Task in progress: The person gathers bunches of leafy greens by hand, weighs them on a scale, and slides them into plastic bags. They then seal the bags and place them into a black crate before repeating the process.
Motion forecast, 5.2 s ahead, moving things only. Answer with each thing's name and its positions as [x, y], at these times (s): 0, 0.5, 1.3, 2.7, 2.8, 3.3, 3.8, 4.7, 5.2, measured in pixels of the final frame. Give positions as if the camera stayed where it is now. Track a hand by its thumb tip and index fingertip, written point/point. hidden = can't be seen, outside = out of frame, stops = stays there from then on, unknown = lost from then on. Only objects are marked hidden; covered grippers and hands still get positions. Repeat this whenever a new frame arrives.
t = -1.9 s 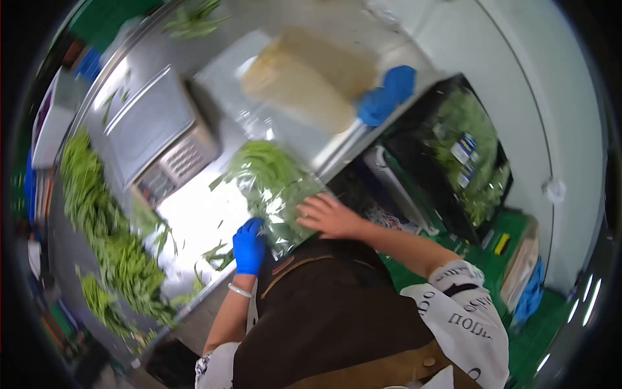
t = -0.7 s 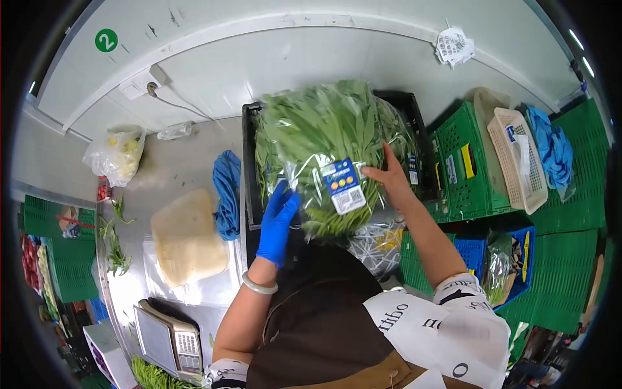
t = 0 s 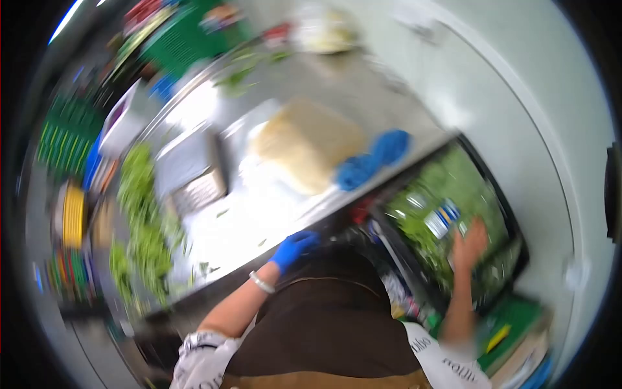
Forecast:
large bunch of leafy greens: hidden hidden hidden hidden hidden [146, 237] [146, 238] [140, 215] [145, 223]
leafy green sprig: [173, 229] [173, 229] [165, 234] [127, 194] [116, 194] hidden hidden hidden hidden
left hand: [312, 239]/[317, 236] [229, 283]/[232, 279] [172, 256]/[171, 254] [170, 275]/[174, 272] [172, 277]/[174, 273] [152, 267]/[154, 264] [150, 260]/[152, 257] [137, 244]/[139, 241] [140, 236]/[143, 232]
right hand: [458, 232]/[478, 218] [275, 234]/[273, 224] [175, 243]/[177, 243] [122, 212]/[124, 213] [116, 218]/[117, 218] [144, 245]/[140, 224] [142, 241]/[140, 228] [132, 220]/[134, 218] [140, 229]/[141, 223]

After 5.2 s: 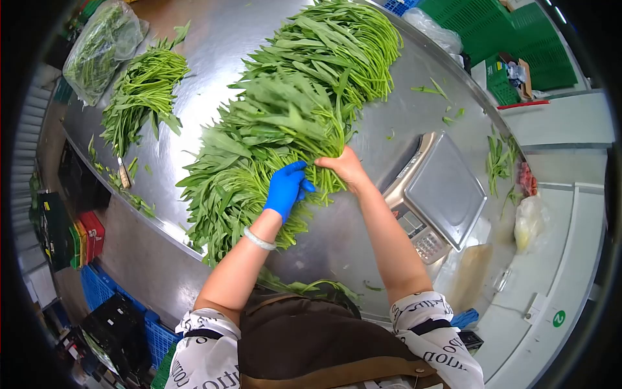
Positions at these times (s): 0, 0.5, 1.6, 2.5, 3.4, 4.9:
large bunch of leafy greens: [296, 122] [286, 121] [459, 179] stops
small handful of greens: hidden hidden [335, 141] [366, 174] [480, 185] hidden
left hand: [303, 172]/[309, 164] [314, 167]/[318, 171] [332, 173]/[329, 167] [348, 207]/[350, 197] [417, 232]/[414, 229] [436, 214]/[432, 194]
right hand: [316, 162]/[318, 144] [319, 168]/[328, 146] [402, 210]/[419, 197] [349, 213]/[358, 205] [472, 230]/[480, 224] [470, 201]/[474, 197]

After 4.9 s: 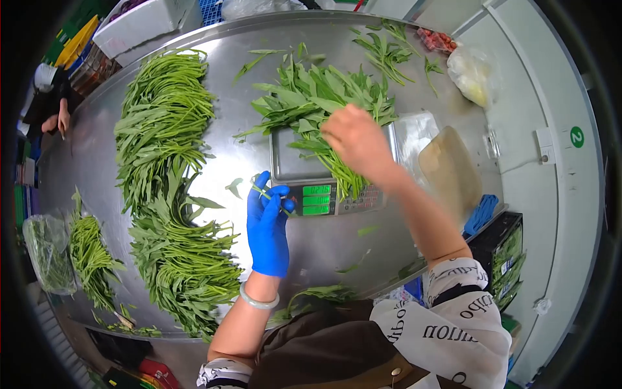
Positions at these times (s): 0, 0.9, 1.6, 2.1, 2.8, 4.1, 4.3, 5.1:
few loose green stalks: [255, 187] [275, 166] [284, 163] [290, 166] [279, 180] [333, 208] [287, 228] [306, 278]
left hand: [275, 196]/[267, 175] [303, 167]/[306, 160] [306, 156]/[308, 159] [309, 172]/[307, 167] [304, 182]/[307, 174] [322, 234]/[330, 230] [308, 252]/[312, 242] [258, 292]/[254, 284]
right hand: [331, 133]/[330, 126] [324, 136]/[324, 133] [326, 173]/[321, 163] [325, 174]/[324, 165] [326, 174]/[328, 167] [336, 195]/[330, 195] [306, 239]/[299, 232] [242, 250]/[234, 244]

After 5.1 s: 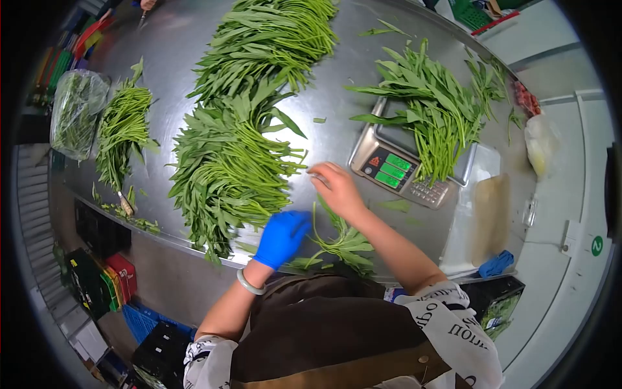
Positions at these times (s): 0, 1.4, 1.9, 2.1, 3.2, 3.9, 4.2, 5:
few loose green stalks: [340, 243] [340, 243] [340, 243] [340, 243] [327, 255] [463, 174] [507, 109] [507, 109]
small handful of greens: [260, 109] [286, 98] [336, 78] [484, 52] hidden hidden hidden hidden
left hand: [309, 227]/[310, 217] [276, 150]/[284, 136] [278, 154]/[283, 141] [277, 153]/[281, 143] [319, 259]/[325, 249] [467, 247]/[466, 240] [436, 243]/[433, 234] [397, 254]/[398, 247]
right hand: [318, 179]/[314, 169] [290, 141]/[294, 137] [339, 111]/[349, 99] [485, 110]/[486, 104] [340, 272]/[342, 253] [511, 188]/[515, 177] [501, 201]/[510, 182] [471, 231]/[478, 223]

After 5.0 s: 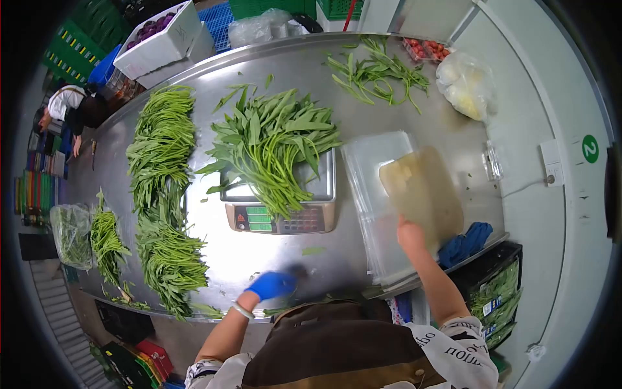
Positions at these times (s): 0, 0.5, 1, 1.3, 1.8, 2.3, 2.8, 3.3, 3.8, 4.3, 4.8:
translucent tan wrapping sheet: [423, 197] [397, 225] [397, 225] [397, 225] [397, 225] [397, 225] [397, 225] [386, 247] [375, 255] stops
large bunch of leafy greens: [272, 146] [273, 145] [354, 135] [394, 202] [411, 203] [413, 200] [413, 203] [394, 207] [399, 213] [414, 210] [397, 204]
left hand: [289, 287]/[294, 281] [228, 161]/[245, 166] [347, 175]/[333, 163] [390, 224]/[376, 220] [355, 245]/[352, 241] [414, 230]/[414, 224] [411, 237]/[409, 226] [356, 242]/[354, 237] [351, 223]/[351, 218] [390, 211]/[399, 198] [392, 203]/[392, 198]
right hand: [398, 231]/[404, 218] [304, 159]/[308, 162] [355, 188]/[358, 174] [393, 227]/[389, 226] [435, 231]/[438, 222] [425, 231]/[428, 229] [472, 190]/[477, 183] [434, 234]/[436, 227] [417, 264]/[421, 259] [397, 191]/[400, 186] [403, 195]/[408, 193]

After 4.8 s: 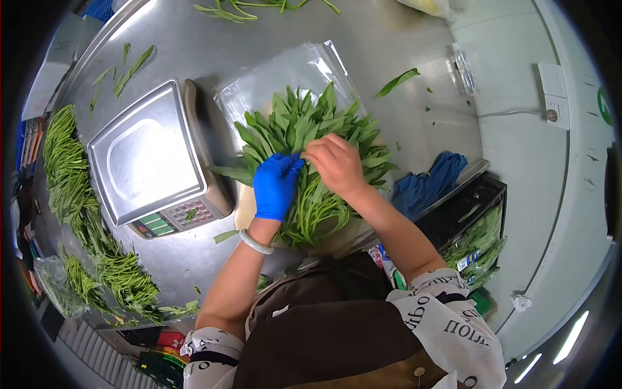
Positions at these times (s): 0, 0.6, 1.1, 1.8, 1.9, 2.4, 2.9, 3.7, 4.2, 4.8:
translucent tan wrapping sheet: [306, 214] [306, 214] [306, 214] [306, 214] [304, 215] [305, 212] [317, 234] [322, 232] [368, 221] [366, 271]
large bunch of leafy greens: [309, 160] [307, 162] [311, 165] [311, 165] [314, 162] [314, 162] [337, 196] [340, 221] [365, 212] [367, 271]
left hand: [298, 165]/[297, 156] [317, 165]/[312, 144] [234, 213]/[235, 202] [249, 204]/[242, 188] [238, 210]/[234, 197] [251, 192]/[241, 185] [281, 236]/[277, 227] [282, 265]/[287, 249] [274, 248]/[276, 240] [330, 213]/[333, 211]
right hand: [307, 156]/[313, 153] [339, 113]/[342, 111] [399, 126]/[401, 108] [344, 237]/[347, 228] [363, 237]/[367, 230] [374, 226]/[376, 220] [323, 286]/[323, 284] [299, 289]/[288, 282] [376, 256]/[392, 216] [391, 292]/[385, 262]

